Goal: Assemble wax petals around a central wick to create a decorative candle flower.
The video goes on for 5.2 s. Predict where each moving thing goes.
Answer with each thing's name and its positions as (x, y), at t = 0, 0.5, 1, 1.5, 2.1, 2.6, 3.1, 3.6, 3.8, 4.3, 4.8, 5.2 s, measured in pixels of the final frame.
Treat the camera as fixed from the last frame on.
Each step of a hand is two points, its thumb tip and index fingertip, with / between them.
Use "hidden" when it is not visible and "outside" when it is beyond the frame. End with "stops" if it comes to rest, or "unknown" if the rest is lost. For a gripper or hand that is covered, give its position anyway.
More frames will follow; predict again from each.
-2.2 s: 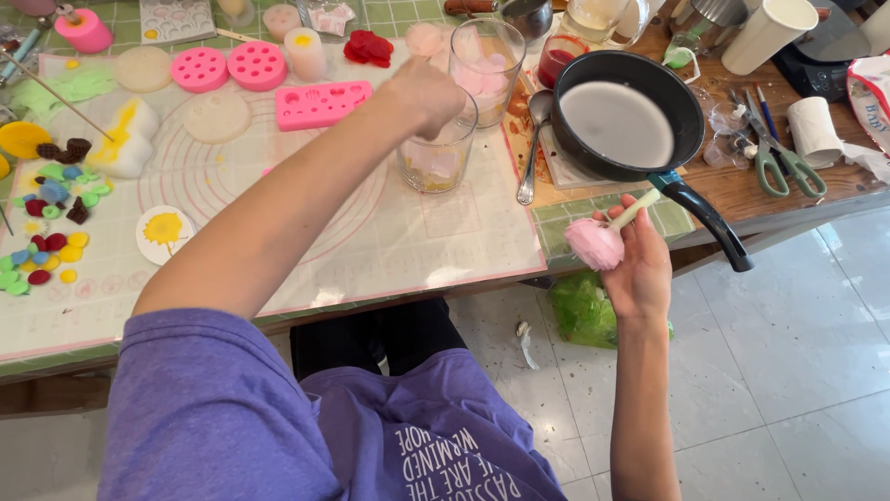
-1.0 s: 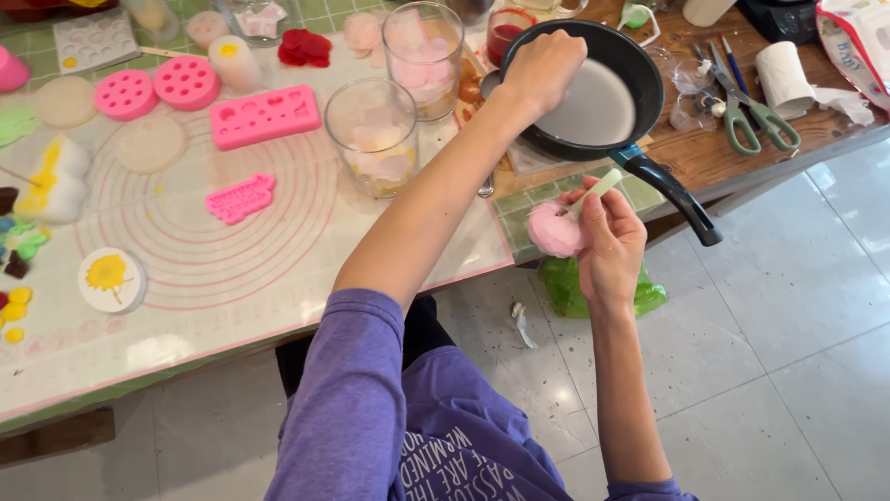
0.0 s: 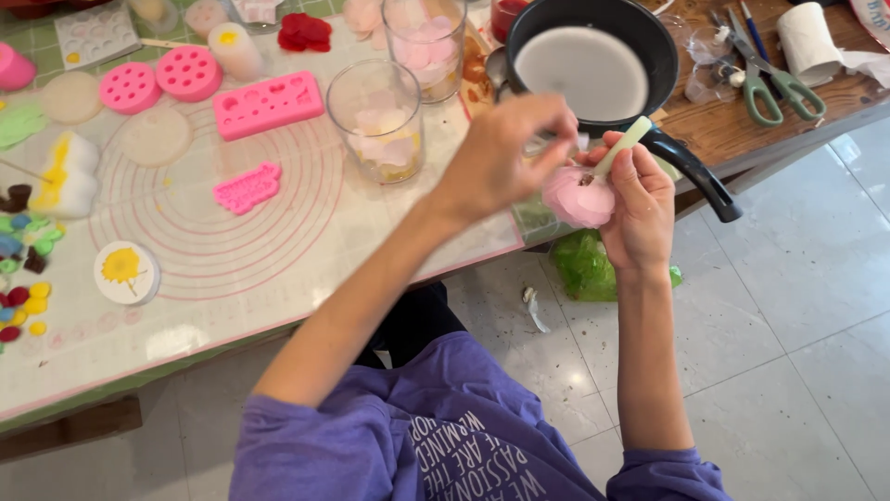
pink wax flower with pale green stem: (583, 193) (566, 202) (567, 207) (569, 200) (569, 204) (568, 203) (569, 201) (577, 190) (572, 188) stops
pale pink wax petal: (573, 147) (558, 186) (560, 195) (560, 192) hidden hidden hidden hidden hidden hidden hidden hidden
left hand: (568, 143)/(563, 133) (547, 206)/(554, 186) (532, 210)/(551, 195) (538, 189)/(553, 168) (540, 203)/(556, 171) (565, 232)/(560, 188) (553, 233)/(554, 180) (587, 261)/(563, 208) (553, 219)/(543, 171) (587, 252)/(554, 214) (590, 250)/(557, 213) (564, 193)/(552, 156)
right hand: (626, 152)/(607, 138) (595, 152)/(575, 138) (596, 159)/(578, 144) (610, 157)/(592, 142) (607, 161)/(592, 144) (599, 163)/(592, 146) (604, 167)/(597, 144) (613, 164)/(605, 142) (610, 163)/(604, 141) (607, 151)/(608, 132) (588, 151)/(598, 136) (585, 146)/(591, 129)

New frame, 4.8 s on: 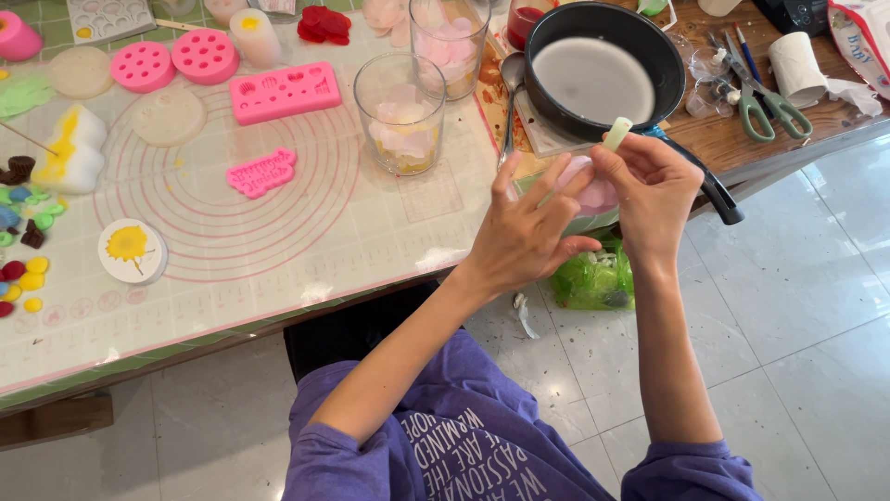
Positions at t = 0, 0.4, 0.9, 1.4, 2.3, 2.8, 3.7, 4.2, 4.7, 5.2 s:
pink wax flower with pale green stem: (590, 185) (583, 183) (578, 197) (584, 202) (578, 202) (559, 201) (574, 206) (577, 202) (597, 199) (596, 215)
pale pink wax petal: hidden hidden hidden hidden (432, 64) (477, 27) hidden hidden (605, 97) (606, 195)
left hand: (600, 246)/(569, 209) (579, 189)/(568, 152) (391, 91)/(407, 87) (393, 98)/(396, 107) (404, 78)/(431, 69) (473, 48)/(487, 2) (570, 67)/(573, 58) (567, 68)/(569, 51) (593, 96)/(600, 85) (587, 200)/(600, 186)
right hand: (599, 152)/(609, 138) (597, 147)/(603, 131) (614, 159)/(601, 147) (620, 167)/(607, 153) (612, 165)/(598, 153) (590, 162)/(573, 149) (608, 172)/(589, 160) (610, 169)/(591, 155) (643, 159)/(623, 139) (630, 162)/(607, 148)

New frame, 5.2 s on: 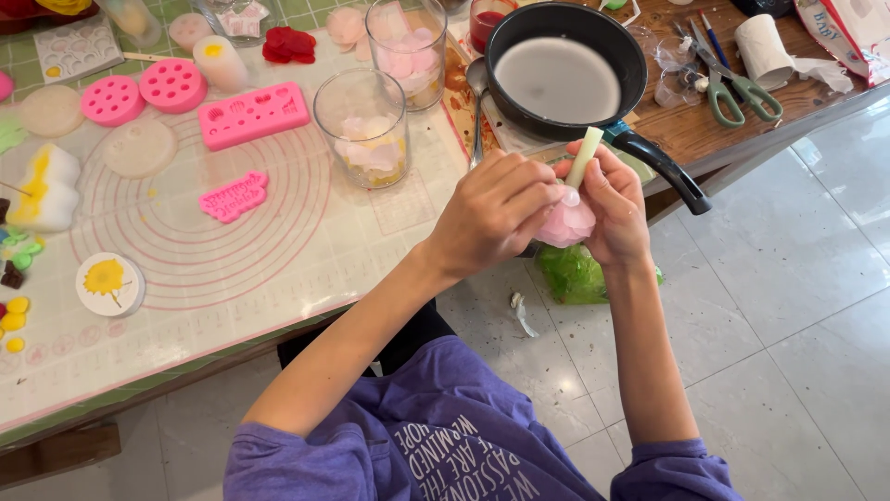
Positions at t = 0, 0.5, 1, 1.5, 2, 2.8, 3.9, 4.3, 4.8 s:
left hand: (551, 206)/(560, 191) (535, 220)/(556, 199) (529, 221)/(557, 194) (521, 228)/(558, 190) (527, 225)/(550, 196) (542, 228)/(542, 213) (582, 270)/(562, 258) (563, 262)/(540, 253) (566, 261)/(542, 249)
right hand: (596, 162)/(573, 149) (594, 161)/(572, 148) (593, 159)/(574, 144) (601, 162)/(588, 140) (603, 163)/(594, 139) (589, 183)/(597, 162) (602, 213)/(614, 197) stops

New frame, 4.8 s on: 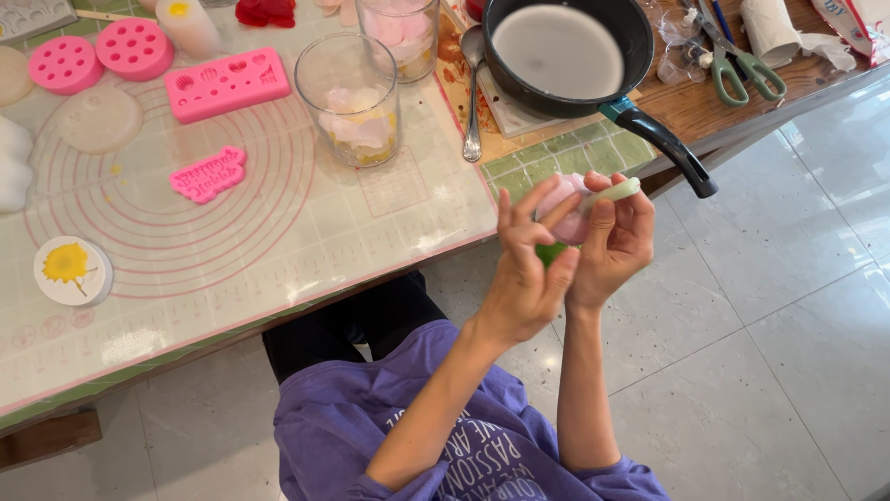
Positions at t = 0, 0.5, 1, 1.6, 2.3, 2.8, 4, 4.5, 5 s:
pink wax flower with pale green stem: (567, 207) (565, 212) (570, 198) (571, 196) (618, 201) (634, 211) (590, 224) (579, 227) (561, 224)
left hand: (571, 245)/(548, 233) (574, 224)/(553, 209) (582, 244)/(561, 231) (577, 239)/(560, 226) (540, 216)/(526, 218) (564, 235)/(566, 236) (341, 95)/(364, 89) (343, 93)/(356, 83) (359, 60)/(375, 50)
right hand: (606, 198)/(619, 179) (595, 196)/(603, 176) (597, 172)/(603, 153) (580, 161)/(596, 141) (681, 156)/(659, 144) (701, 161)/(676, 159) (644, 171)/(624, 174) (631, 174)/(609, 166) (611, 169)/(587, 160)

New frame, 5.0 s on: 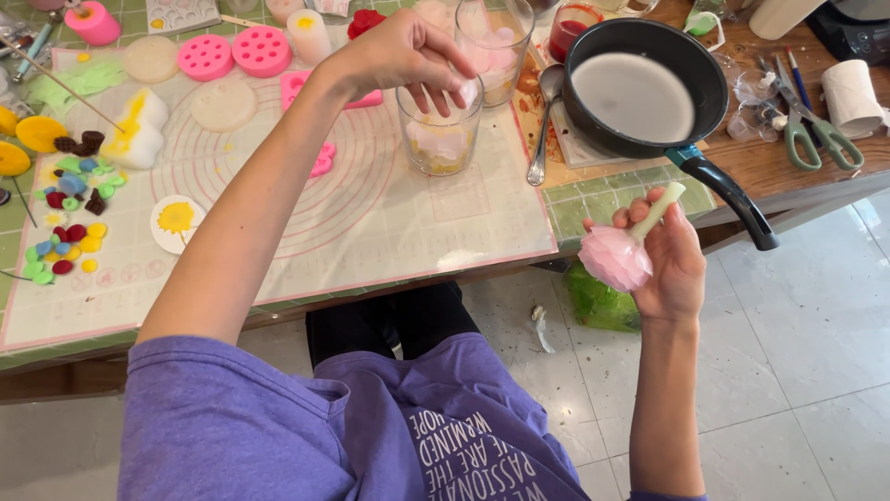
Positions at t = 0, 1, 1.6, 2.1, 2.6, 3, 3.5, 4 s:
pale pink wax petal: hidden hidden hidden hidden (509, 64) (595, 61) hidden hidden
left hand: (454, 82)/(469, 75) (447, 137)/(444, 125) (454, 143)/(456, 133) (447, 71)/(442, 73) (500, 62)/(499, 47) (588, 53)/(604, 53) (610, 83)/(640, 64) (615, 96)/(643, 81)
right hand: (676, 210)/(652, 199) (673, 213)/(650, 203) (675, 212)/(652, 201) (670, 209)/(648, 198) (672, 202)/(653, 188) (690, 216)/(670, 199) stops

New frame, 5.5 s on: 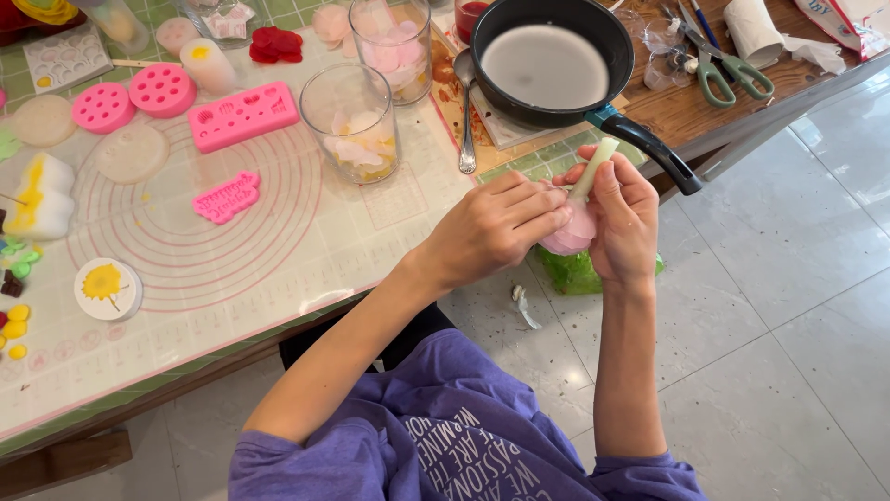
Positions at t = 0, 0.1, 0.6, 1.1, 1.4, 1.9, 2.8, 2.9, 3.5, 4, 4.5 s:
pink wax flower with pale green stem: (570, 225) (570, 226) (568, 223) (562, 214) (560, 214) (565, 209) (560, 201) (553, 201) (541, 194) stops
left hand: (545, 229)/(564, 210) (546, 231)/(568, 211) (545, 234)/(558, 216) (562, 259)/(570, 201) (561, 256)/(566, 201) (565, 249)/(565, 196) (577, 253)/(559, 192) (568, 236)/(551, 182) (529, 201)/(520, 162) (541, 206)/(525, 162) (556, 227)/(528, 185)
right hand: (608, 164)/(582, 152) (609, 164)/(583, 150) (610, 168)/(588, 153) (617, 173)/(601, 155) (611, 175)/(595, 155) (603, 169)/(598, 152) (598, 163)/(595, 145) (593, 163)/(590, 147) (577, 162)/(576, 145) (580, 160)/(575, 146) (578, 154)/(576, 138)

